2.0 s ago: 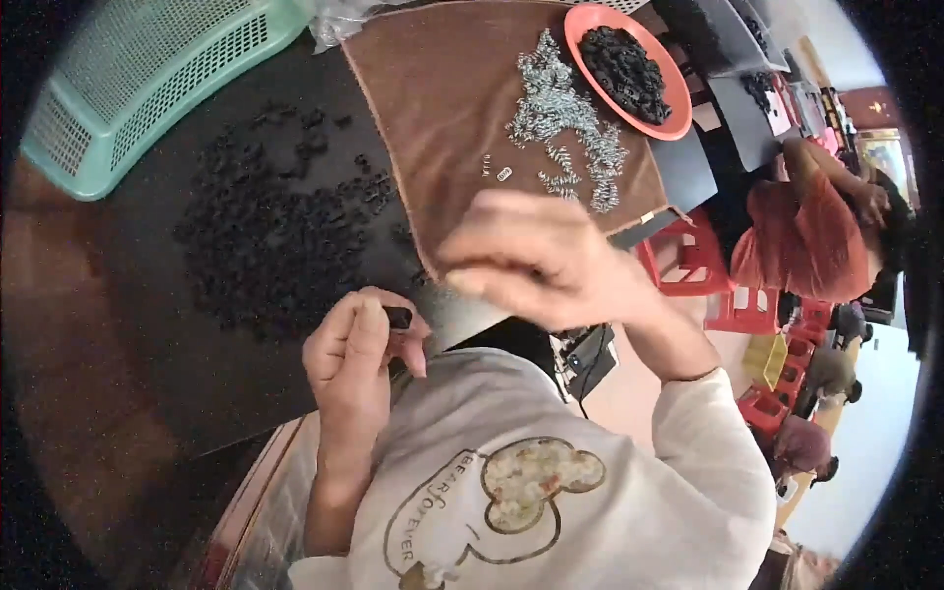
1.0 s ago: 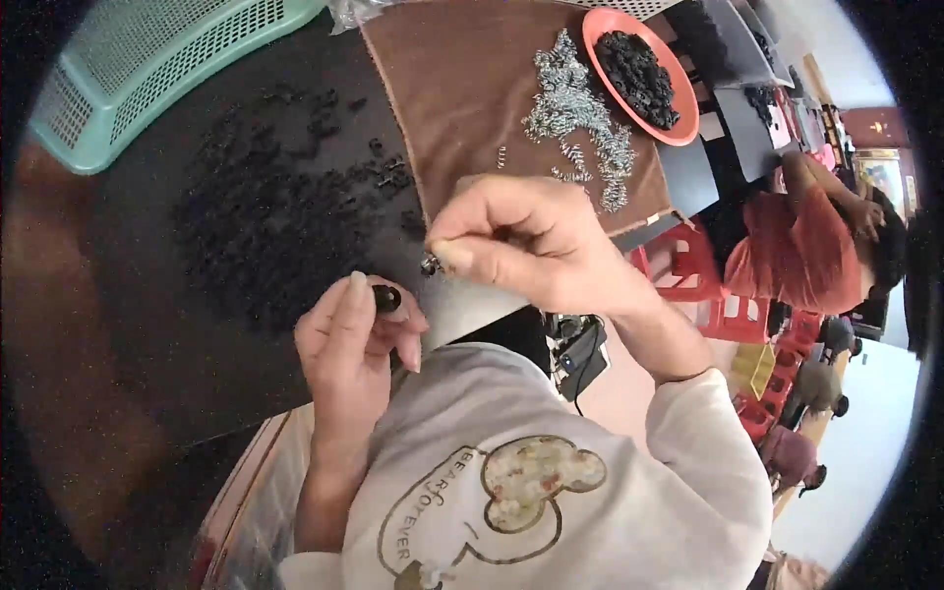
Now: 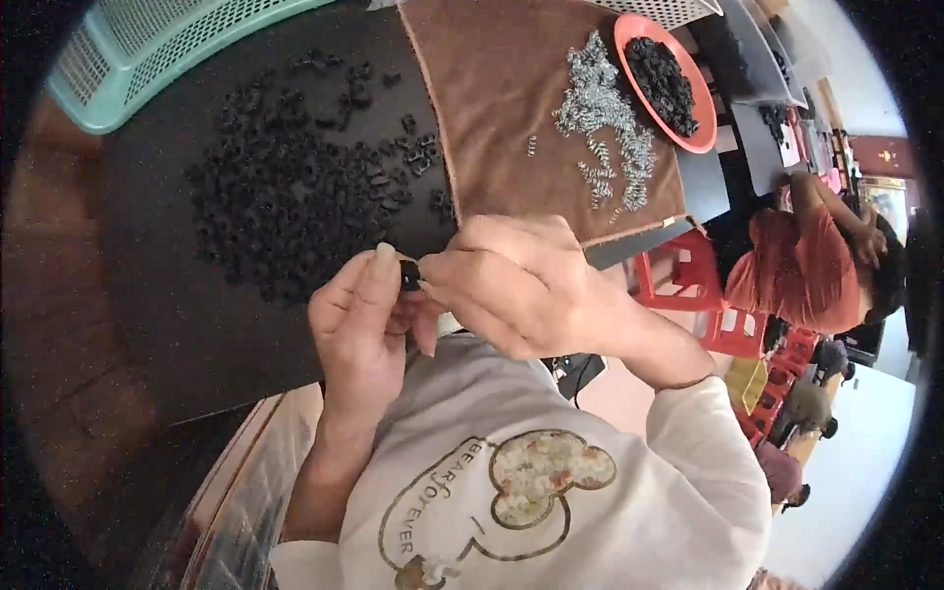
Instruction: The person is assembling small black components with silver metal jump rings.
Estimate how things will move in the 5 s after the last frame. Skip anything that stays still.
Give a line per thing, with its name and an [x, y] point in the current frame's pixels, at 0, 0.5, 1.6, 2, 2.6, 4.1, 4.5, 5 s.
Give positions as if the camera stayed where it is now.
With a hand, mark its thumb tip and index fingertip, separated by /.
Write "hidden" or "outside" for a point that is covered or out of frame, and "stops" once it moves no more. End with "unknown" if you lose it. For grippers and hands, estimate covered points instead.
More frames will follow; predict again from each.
black plastic barrel housing: [409, 274] [422, 291] [402, 286] [399, 282] [373, 274] [422, 292] [429, 293] [433, 288]
small silver spring: hidden hidden [404, 289] [402, 286] [378, 280] hidden hidden hidden
left hand: [372, 251]/[418, 282] [392, 264]/[435, 288] [364, 259]/[411, 286] [359, 261]/[410, 286] [339, 259]/[389, 276] [389, 274]/[425, 276] [407, 287]/[429, 285] [413, 287]/[427, 275]
right hand: [450, 287]/[441, 266] [441, 312]/[430, 281] [425, 125]/[400, 116] [425, 120]/[406, 107] [404, 188]/[395, 167] [450, 281]/[432, 265] [453, 293]/[431, 273] [457, 289]/[425, 249]

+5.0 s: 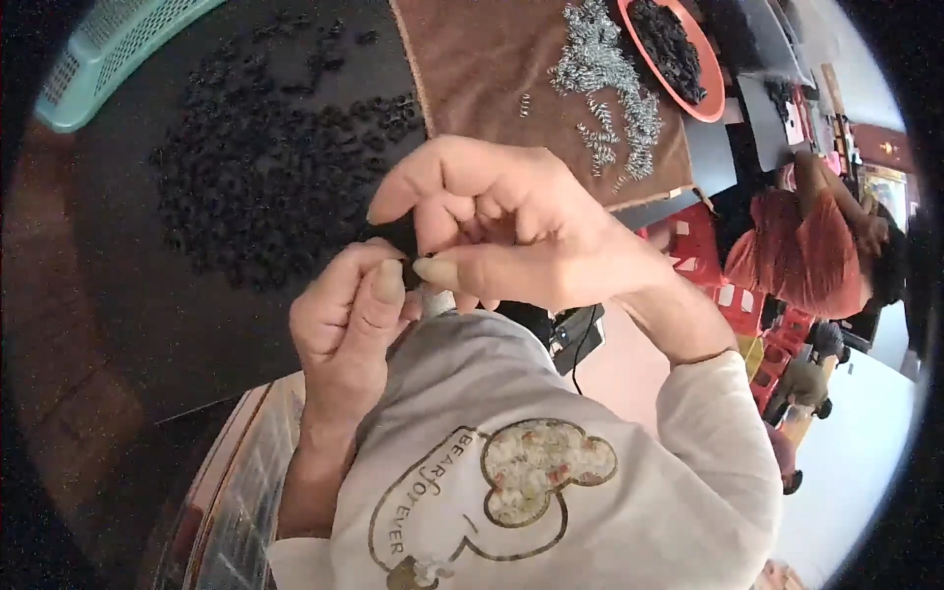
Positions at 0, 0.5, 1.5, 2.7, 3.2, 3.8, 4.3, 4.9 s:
black plastic barrel housing: [410, 274] [421, 254] [501, 233] hidden hidden hidden hidden hidden
small black plastic insert: [417, 264] [424, 245] [510, 221] hidden hidden hidden hidden hidden
black plastic barrel housing: hidden hidden hidden hidden hidden hidden [372, 236] [340, 253]
left hand: [387, 273]/[406, 257] [405, 265]/[431, 279] [430, 291]/[451, 288] [426, 282]/[439, 304] [426, 275]/[438, 300] [426, 275]/[442, 296] [350, 239]/[399, 227] [331, 270]/[364, 258]
right hand: [436, 276]/[396, 230] [437, 279]/[424, 242] [491, 281]/[513, 226] [387, 61]/[375, 39] [363, 79]/[366, 54] [384, 70]/[380, 51] [405, 249]/[393, 211] [411, 299]/[368, 244]

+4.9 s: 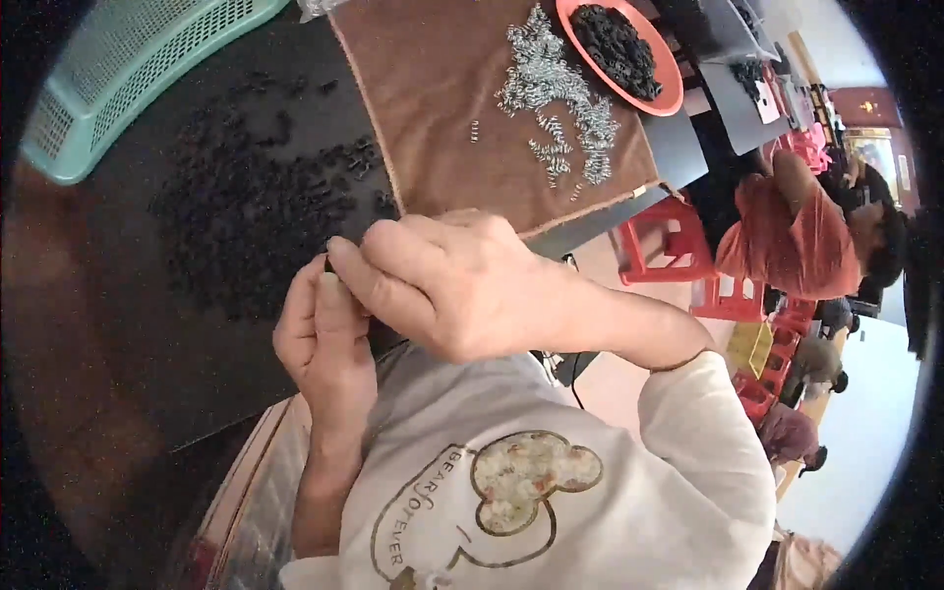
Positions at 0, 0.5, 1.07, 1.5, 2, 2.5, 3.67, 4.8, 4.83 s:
black plastic barrel housing: [330, 264] [368, 278] [373, 276] [389, 290] [376, 304] [362, 318] [356, 304] [356, 291] [357, 291]
small silver spring: [475, 131] [460, 165] [440, 215] hidden hidden hidden [361, 303] [362, 291] [363, 291]
left hand: [324, 280]/[352, 269] [356, 287]/[381, 273] [356, 278]/[386, 268] [373, 290]/[400, 275] [306, 320]/[331, 287] [334, 316]/[363, 299] [335, 298]/[371, 302] [329, 294]/[359, 281] [330, 294]/[360, 281]
right hand: [392, 299]/[349, 251] [482, 143]/[492, 125] [459, 191]/[469, 178] [407, 273]/[406, 272] [370, 329]/[381, 304] [383, 337]/[379, 309] [319, 144]/[318, 120] [393, 275]/[385, 265] [393, 275]/[385, 265]

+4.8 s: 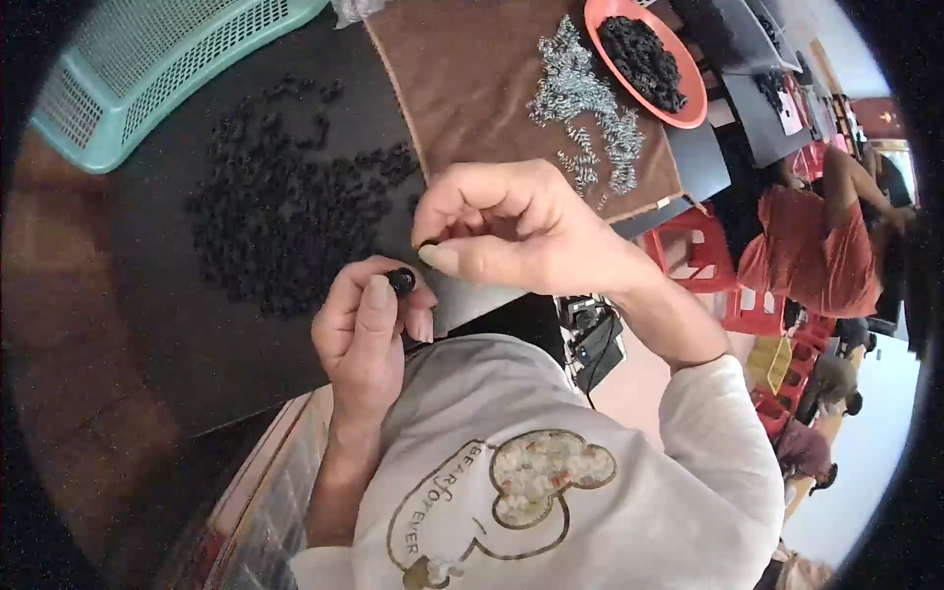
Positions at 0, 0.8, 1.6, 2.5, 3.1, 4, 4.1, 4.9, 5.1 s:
black plastic barrel housing: [400, 282] [402, 282] [401, 287] [427, 305] [427, 294] [414, 302] [416, 304] [400, 308] [434, 295]
small black plastic insert: [428, 243] [416, 268] [410, 274] hidden hidden hidden hidden hidden hidden
left hand: [372, 283]/[402, 272] [374, 282]/[405, 269] [381, 286]/[399, 275] [419, 304]/[433, 284] [409, 287]/[424, 295] [417, 294]/[433, 298] [417, 296]/[432, 296] [393, 309]/[413, 297] [406, 306]/[423, 292]
right hand: [439, 264]/[431, 254] [434, 277]/[433, 273] [425, 284]/[430, 286] [444, 289]/[446, 293] [449, 282]/[449, 283] [447, 291]/[447, 282] [446, 288]/[447, 281] [445, 284]/[456, 284] [452, 278]/[452, 280]

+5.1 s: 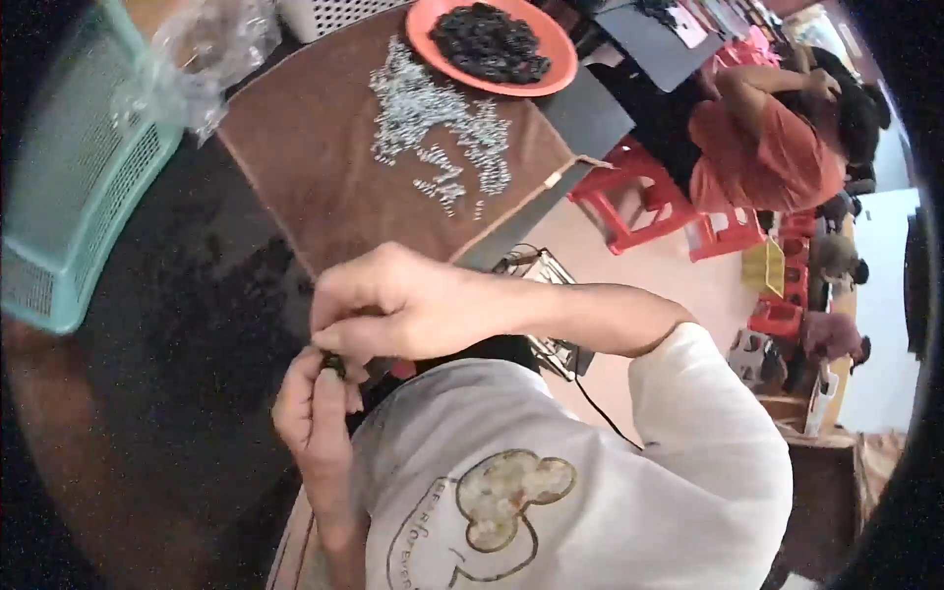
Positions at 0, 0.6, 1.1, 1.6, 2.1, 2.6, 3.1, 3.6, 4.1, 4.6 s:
black plastic barrel housing: [333, 366] [317, 380] [318, 384] [324, 379] [321, 381] [319, 387] [301, 387] [310, 383] [310, 377] [307, 371]
left hand: [313, 385]/[324, 367] [311, 392]/[323, 371] [309, 390]/[328, 381] [318, 389]/[320, 356] [308, 394]/[311, 355] [311, 396]/[314, 363] [288, 392]/[301, 379] [302, 389]/[317, 377] [298, 385]/[308, 368] [295, 381]/[305, 362]
right hand: [312, 360]/[321, 358] [308, 372]/[310, 379] [323, 373]/[323, 374] [320, 371]/[331, 365] [315, 369]/[321, 372] [319, 382]/[322, 380] [324, 423]/[300, 367] [328, 402]/[327, 370] [327, 398]/[321, 363] [331, 385]/[302, 346]

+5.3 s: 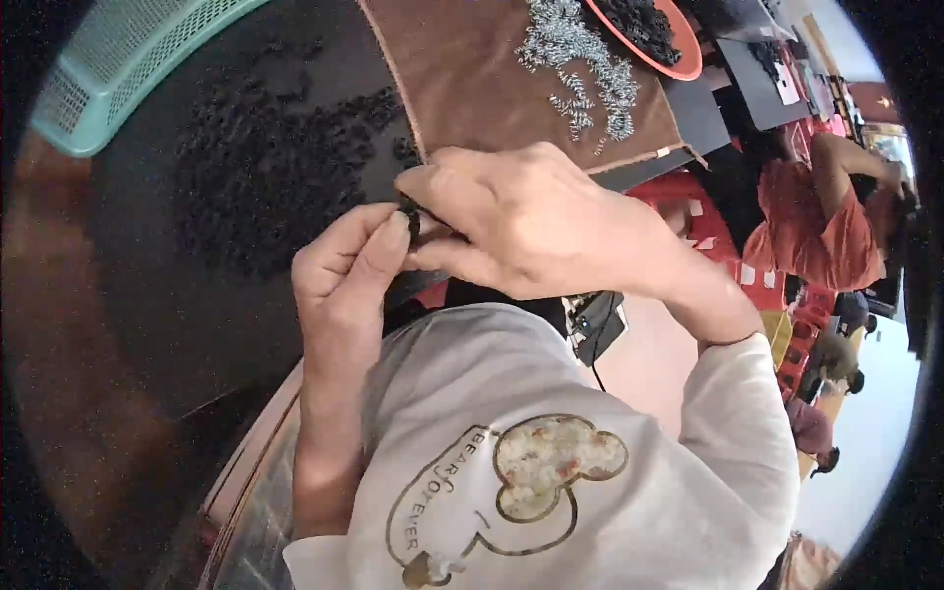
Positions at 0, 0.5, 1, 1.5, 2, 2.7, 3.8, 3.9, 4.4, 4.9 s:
black plastic barrel housing: [409, 223] [397, 234] [386, 242] [391, 240] [414, 225] [451, 202] [424, 182] [431, 176] [392, 185] [400, 213]
small silver spring: hidden hidden [389, 239] [396, 236] hidden hidden hidden hidden [469, 169] [445, 199]
small black plastic insert: [407, 205] [414, 206] [417, 211] [460, 91] [476, 93] stops
left hand: [392, 230]/[413, 218] [379, 234]/[414, 231] [361, 236]/[406, 233] [377, 240]/[411, 245] [424, 241]/[429, 241] [434, 221]/[439, 179] [407, 190]/[406, 178] [414, 188]/[411, 168] [374, 190]/[387, 179] [363, 209]/[399, 192]
right hand: [429, 252]/[428, 198] [424, 192]/[443, 227] [436, 211]/[413, 211] [470, 98]/[460, 98] [445, 232]/[445, 217] [461, 183]/[446, 187] [460, 182]/[433, 172] [461, 171]/[432, 165] [487, 156]/[465, 151] [456, 186]/[433, 166]

